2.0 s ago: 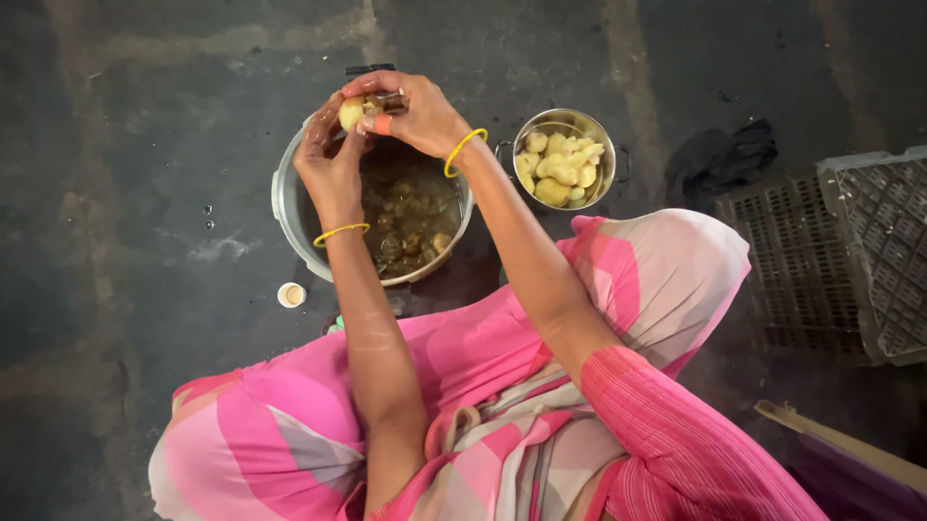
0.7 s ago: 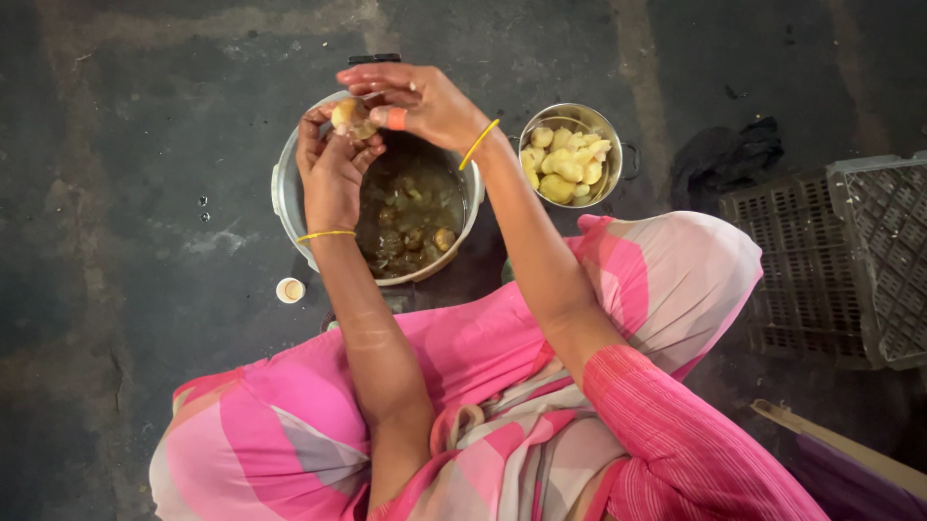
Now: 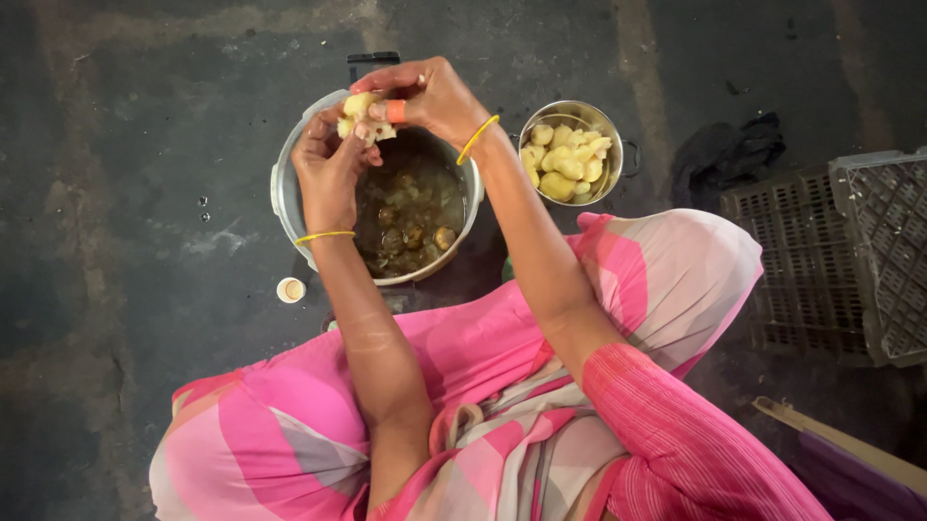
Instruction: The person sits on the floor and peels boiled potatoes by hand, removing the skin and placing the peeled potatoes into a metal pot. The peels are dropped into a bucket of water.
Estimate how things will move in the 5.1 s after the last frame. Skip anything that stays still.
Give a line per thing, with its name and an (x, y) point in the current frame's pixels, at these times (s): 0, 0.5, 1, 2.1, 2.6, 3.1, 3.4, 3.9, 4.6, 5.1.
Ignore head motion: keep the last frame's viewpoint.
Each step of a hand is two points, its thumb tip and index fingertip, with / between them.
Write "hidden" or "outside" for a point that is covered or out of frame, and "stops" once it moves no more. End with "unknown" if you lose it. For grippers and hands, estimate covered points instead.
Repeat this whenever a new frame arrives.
small crumbly boiled potato: (361, 116) (338, 144) (327, 136) (378, 108) (369, 99) (374, 105) (370, 107) (366, 104) (352, 106) (380, 106)
left hand: (364, 123)/(356, 106) (304, 113)/(347, 95) (260, 123)/(308, 85) (324, 115)/(306, 81) (370, 114)/(351, 99) (362, 117)/(351, 105) (361, 115)/(356, 117) (349, 118)/(346, 111) (360, 113)/(346, 118) (301, 151)/(296, 143)
right hand: (374, 112)/(359, 88) (399, 83)/(371, 77) (399, 88)/(381, 73) (390, 62)/(345, 81) (399, 50)/(338, 74) (379, 81)/(336, 81) (373, 90)/(332, 87) (380, 79)/(330, 73) (354, 97)/(320, 91) (396, 59)/(341, 77)

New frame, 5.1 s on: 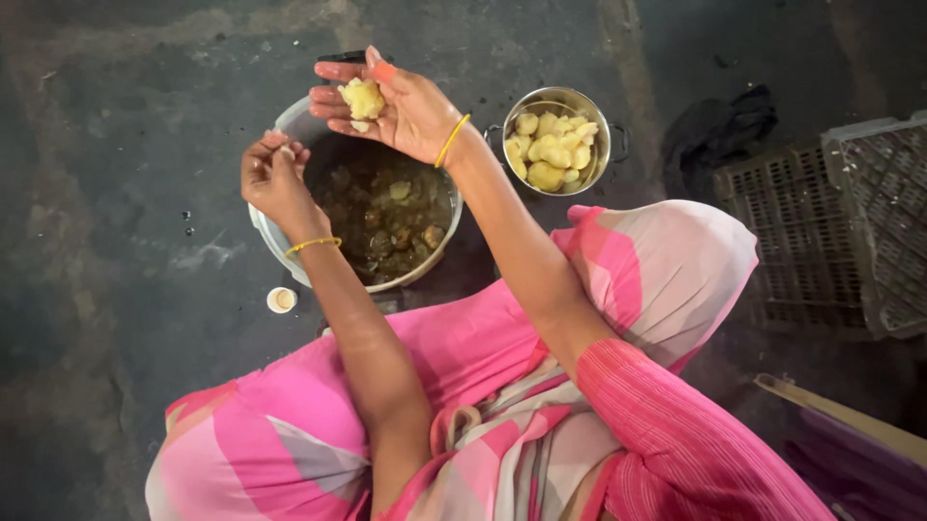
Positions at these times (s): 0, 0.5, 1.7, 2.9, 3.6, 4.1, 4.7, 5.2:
whole oval boiled potato: hidden hidden hidden (380, 156) (365, 143) (365, 120) (378, 122) (375, 110)
large aluminium pressure cooker with black handles: (356, 192) (356, 192) (356, 192) (423, 133) (381, 167) (384, 273) stops
left hand: (286, 147)/(280, 140) (332, 170)/(319, 170) (391, 230)/(380, 209) (367, 170)/(362, 155) (350, 193)/(355, 173) (349, 164)/(358, 152) (372, 164)/(371, 154) (364, 126)/(349, 110)
right hand: (376, 47)/(320, 69) (518, 60)/(520, 60) (399, 191)/(401, 181) (380, 154)/(372, 136) (377, 146)/(353, 120) (382, 129)/(362, 96) (391, 147)/(363, 102) (385, 130)/(373, 87)

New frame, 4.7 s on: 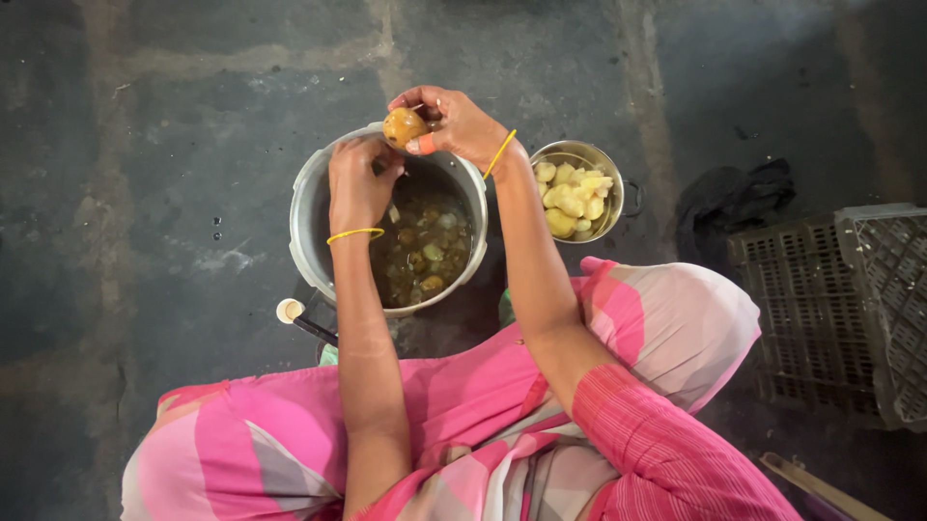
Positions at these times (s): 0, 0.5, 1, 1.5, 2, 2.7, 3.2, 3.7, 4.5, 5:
whole oval boiled potato: (404, 127) (403, 113) (403, 117) (410, 108) (401, 116) (416, 110) (410, 111) (410, 116) (412, 94) (390, 104)
left hand: (394, 165)/(394, 156) (392, 125)/(381, 112) (384, 126)/(377, 123) (390, 123)/(384, 112) (381, 124)/(374, 105) (403, 125)/(387, 110) (396, 124)/(381, 112) (382, 127)/(368, 127) (381, 122)/(373, 110) (370, 116)/(354, 101)
right hand: (414, 150)/(393, 109) (411, 132)/(404, 94) (408, 137)/(404, 99) (420, 131)/(412, 86) (414, 140)/(403, 94) (424, 139)/(409, 88) (431, 139)/(406, 90) (422, 148)/(413, 93) (412, 127)/(405, 66) (399, 131)/(387, 69)

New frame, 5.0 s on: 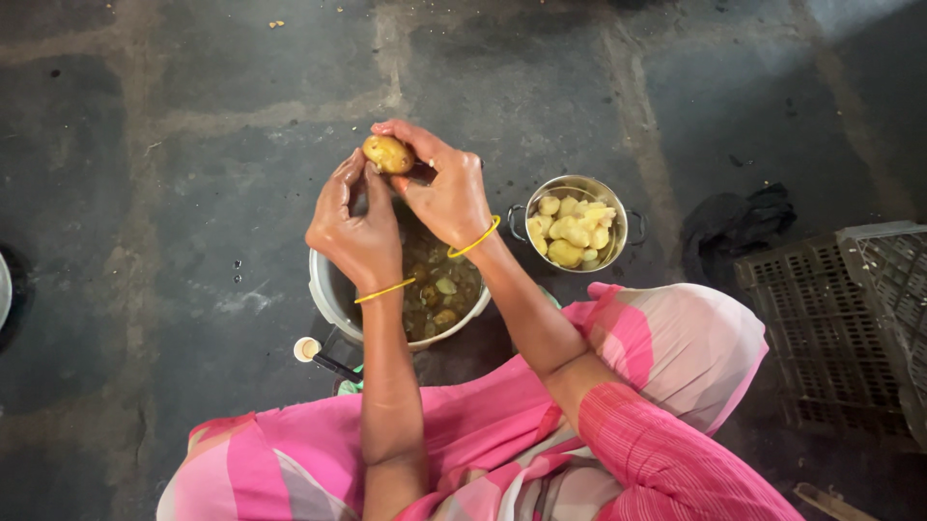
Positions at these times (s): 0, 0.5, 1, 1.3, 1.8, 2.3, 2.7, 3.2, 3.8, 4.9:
whole oval boiled potato: (388, 153) (393, 152) (390, 160) (401, 162) (395, 152) (366, 156) (369, 163) (359, 163) (370, 171) (362, 171)
left hand: (370, 165)/(355, 153) (375, 164)/(360, 152) (370, 164)/(359, 163) (359, 166)/(358, 166) (373, 163)/(381, 141) (357, 163)/(355, 132) (361, 166)/(362, 140) (354, 161)/(346, 156) (352, 161)/(365, 146) (339, 174)/(341, 140)
right hand: (397, 176)/(385, 123) (404, 173)/(388, 126) (402, 178)/(386, 129) (404, 187)/(389, 143) (396, 172)/(396, 130) (391, 163)/(378, 136) (393, 158)/(383, 143) (393, 163)/(379, 144) (401, 162)/(392, 148) (409, 148)/(395, 133)

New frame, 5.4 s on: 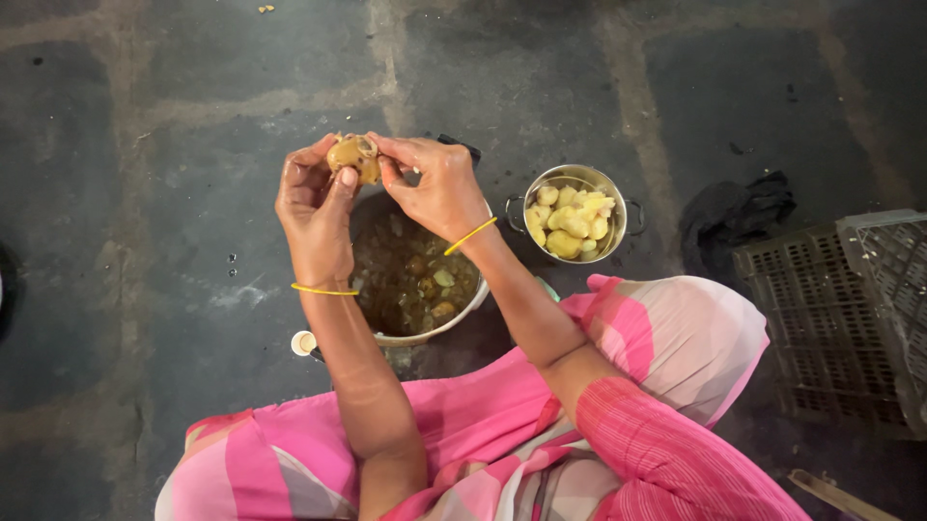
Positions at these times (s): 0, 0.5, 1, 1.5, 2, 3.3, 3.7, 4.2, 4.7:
left hand: (351, 170)/(333, 146) (333, 169)/(338, 138) (347, 176)/(357, 140) (338, 178)/(342, 145) (338, 172)/(331, 139) (338, 167)/(336, 138) (325, 158)/(332, 138) (334, 162)/(349, 144) (355, 176)/(330, 135)
right hand: (385, 163)/(373, 131) (400, 150)/(384, 135) (414, 138)/(398, 125) (404, 172)/(393, 165) (403, 147)/(388, 135) (394, 150)/(382, 116) (381, 173)/(365, 140) (376, 170)/(371, 153) (371, 181)/(361, 126)

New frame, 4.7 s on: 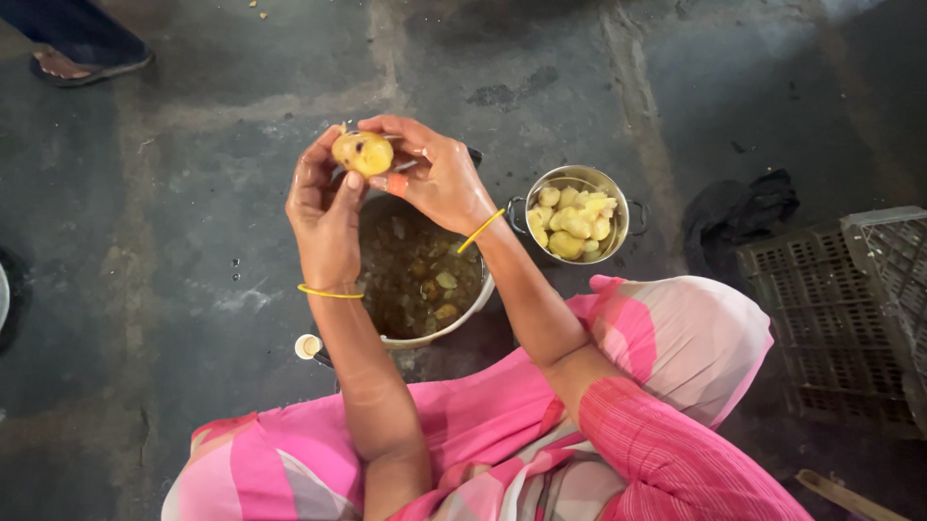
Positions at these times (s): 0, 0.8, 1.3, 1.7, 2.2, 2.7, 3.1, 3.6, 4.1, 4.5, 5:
whole oval boiled potato: (364, 152) (378, 158) (392, 152) (393, 156) (388, 164) (402, 163) (402, 169) (408, 177) (413, 145) (400, 136) (376, 159)
left hand: (359, 173)/(333, 131) (366, 165)/(348, 143) (371, 164)/(363, 142) (383, 163)/(365, 140) (375, 170)/(362, 151) (364, 172)/(360, 151) (384, 171)/(376, 148) (363, 168)/(368, 157) (368, 182)/(368, 152) (383, 162)/(369, 143) (359, 165)/(347, 147)
right hand: (375, 178)/(365, 122) (392, 178)/(360, 126) (404, 175)/(372, 122) (409, 178)/(373, 128) (402, 184)/(367, 138) (409, 190)/(384, 141) (411, 196)/(379, 144) (422, 203)/(394, 159) (421, 180)/(401, 113) (411, 167)/(389, 109) (383, 179)/(363, 134)

